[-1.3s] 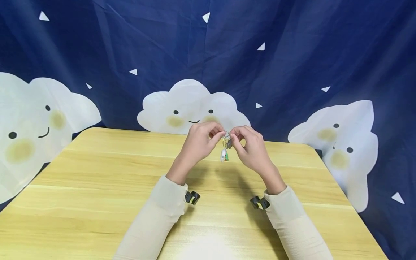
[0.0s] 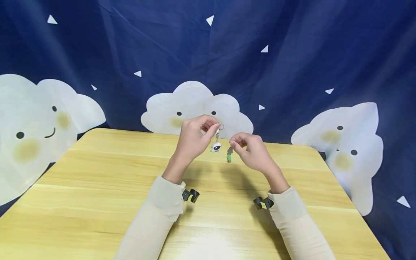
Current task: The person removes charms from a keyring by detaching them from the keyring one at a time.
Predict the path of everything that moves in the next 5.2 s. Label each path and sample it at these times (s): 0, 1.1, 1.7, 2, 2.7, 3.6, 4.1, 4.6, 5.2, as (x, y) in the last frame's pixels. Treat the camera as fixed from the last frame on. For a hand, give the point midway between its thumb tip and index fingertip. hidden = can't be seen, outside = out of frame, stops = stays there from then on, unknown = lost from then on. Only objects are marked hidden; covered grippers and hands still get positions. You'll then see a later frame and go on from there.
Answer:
gray animal charm: (230, 150) (220, 162) (220, 158) stops
right hand: (230, 144) (219, 156) (219, 151) (221, 150) (223, 140) (216, 137) (214, 139) (220, 134) (221, 135)

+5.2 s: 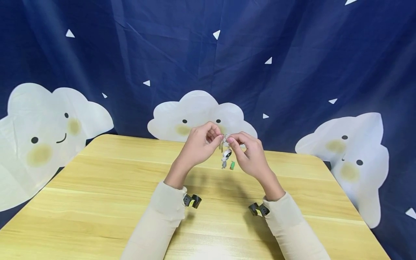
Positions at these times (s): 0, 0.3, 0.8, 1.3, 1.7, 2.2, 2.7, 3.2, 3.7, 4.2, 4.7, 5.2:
white astronaut charm: (227, 154) (230, 155) (230, 157) (235, 161) (235, 161) (236, 162) (236, 162) (236, 162) (232, 163) (226, 166) stops
metal keyring with key: (222, 142) (225, 142) (223, 143) (227, 146) (227, 145) (227, 148) (227, 148) (228, 148) (225, 149) (218, 154) stops
left hand: (220, 137) (222, 137) (220, 137) (225, 138) (227, 137) (228, 141) (227, 138) (225, 139) (223, 146) (218, 152) stops
right hand: (226, 141) (229, 142) (230, 143) (234, 144) (235, 144) (235, 147) (234, 146) (235, 146) (230, 147) (223, 152) stops

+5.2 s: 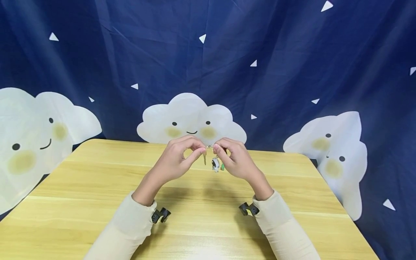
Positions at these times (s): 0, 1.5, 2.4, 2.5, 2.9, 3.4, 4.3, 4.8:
white astronaut charm: (216, 165) (207, 168) stops
metal keyring with key: (205, 154) (201, 152) (202, 152) (203, 151) (201, 151) (199, 150) (196, 151) (190, 160)
left hand: (204, 151) (198, 146) (198, 146) (198, 147) (198, 145) (196, 143) (194, 145) (189, 153)
right hand: (213, 151) (205, 155) (207, 153) (207, 153) (206, 154) (205, 155) stops

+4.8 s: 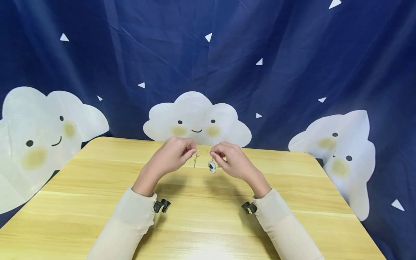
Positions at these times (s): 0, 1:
metal keyring with key: (196, 158) (195, 171)
left hand: (195, 151) (193, 165)

